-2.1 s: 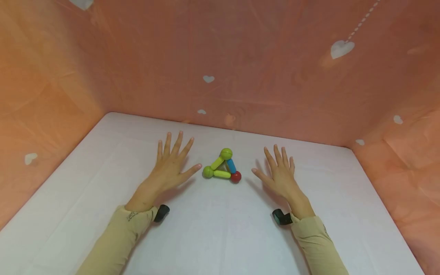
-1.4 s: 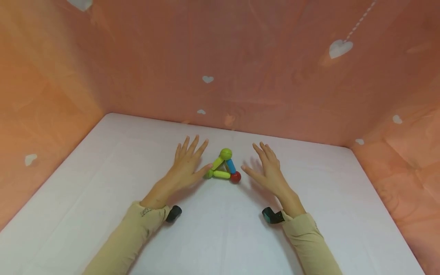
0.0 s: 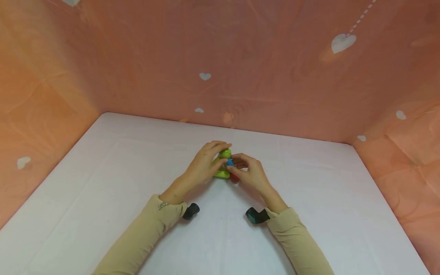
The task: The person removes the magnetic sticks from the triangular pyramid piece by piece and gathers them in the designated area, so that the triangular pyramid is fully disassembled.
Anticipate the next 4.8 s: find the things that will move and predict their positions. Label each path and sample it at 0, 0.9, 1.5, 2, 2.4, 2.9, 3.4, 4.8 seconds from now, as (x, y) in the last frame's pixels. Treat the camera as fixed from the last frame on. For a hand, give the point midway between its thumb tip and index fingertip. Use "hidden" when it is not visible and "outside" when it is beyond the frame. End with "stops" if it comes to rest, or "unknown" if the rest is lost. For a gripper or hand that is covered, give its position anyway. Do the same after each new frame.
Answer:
green magnetic ball: (225, 154) (225, 155) (224, 155) (223, 154) (215, 151) (205, 149) (198, 150) (186, 160)
lime green magnetic stick: hidden hidden hidden hidden hidden (213, 153) (208, 153) (199, 158)
lime green magnetic stick: hidden hidden (216, 166) (214, 167) (213, 165) (207, 164) (203, 164) (196, 170)
blue magnetic stick: (230, 163) (230, 164) (230, 164) (230, 164) (232, 164) (239, 162) (243, 163) (247, 171)
left hand: (226, 152) (226, 154) (225, 154) (223, 153) (215, 149) (206, 148) (198, 148) (183, 159)
right hand: (226, 163) (226, 164) (225, 164) (227, 165) (229, 166) (236, 164) (240, 162) (246, 172)

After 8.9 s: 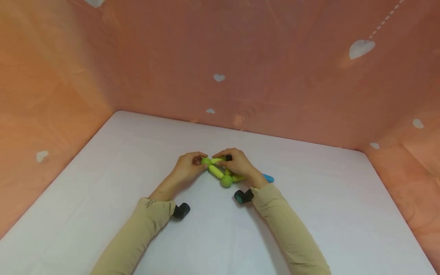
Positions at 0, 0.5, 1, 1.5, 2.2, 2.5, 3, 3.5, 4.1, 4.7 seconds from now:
magnetic stick-and-ball pyramid frame: (231, 173) (231, 173) (233, 173) (235, 171) (235, 171) (239, 169) (239, 170) (239, 170) (243, 170) (243, 169)
green magnetic ball: (206, 162) (205, 163) (203, 165) (204, 165) (203, 165) (204, 165) (204, 165) (198, 160) (198, 162) (196, 155)
lime green magnetic stick: (217, 160) (217, 161) (221, 159) (222, 160) (222, 160) (222, 160) (223, 159) (223, 160) (227, 160) (227, 160)
left hand: (204, 161) (203, 162) (201, 164) (201, 164) (201, 164) (202, 165) (202, 165) (197, 161) (195, 161) (194, 153)
right hand: (212, 161) (212, 160) (215, 159) (218, 156) (215, 168) (215, 172) (215, 174) (215, 175) (220, 174) (221, 174)

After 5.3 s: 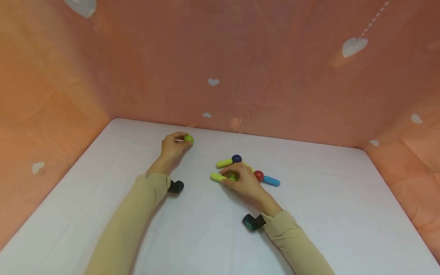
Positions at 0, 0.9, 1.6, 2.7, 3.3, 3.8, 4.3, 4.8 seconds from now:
left hand: (187, 139) (191, 132) (191, 133) (187, 134) (183, 137) (178, 141) (176, 143) (181, 149)
right hand: (218, 178) (219, 178) (219, 178) (218, 177) (220, 176) (224, 173) (227, 172) (231, 168)

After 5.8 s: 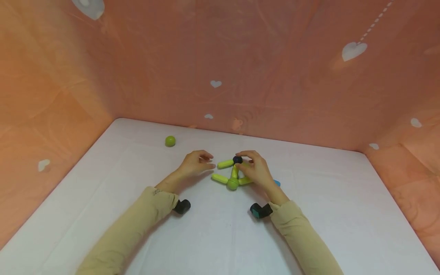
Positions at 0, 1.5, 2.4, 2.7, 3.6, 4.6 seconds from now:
lime green magnetic stick: (225, 164) (225, 164) (212, 162) (212, 163) (190, 161) (178, 164)
left hand: (210, 162) (220, 165) (208, 163) (206, 163) (184, 162) (173, 164)

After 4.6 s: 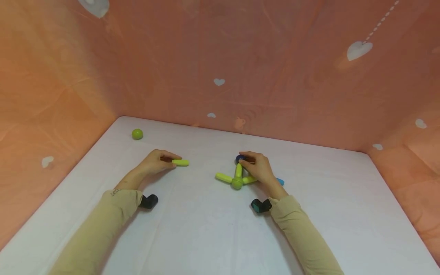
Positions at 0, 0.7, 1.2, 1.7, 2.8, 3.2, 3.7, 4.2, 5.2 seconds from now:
left hand: (175, 163) (183, 159) (198, 162) (212, 168) (221, 179) (221, 181) (219, 181) stops
right hand: (237, 157) (240, 159) (240, 164) (237, 170) (234, 179) (233, 179) stops

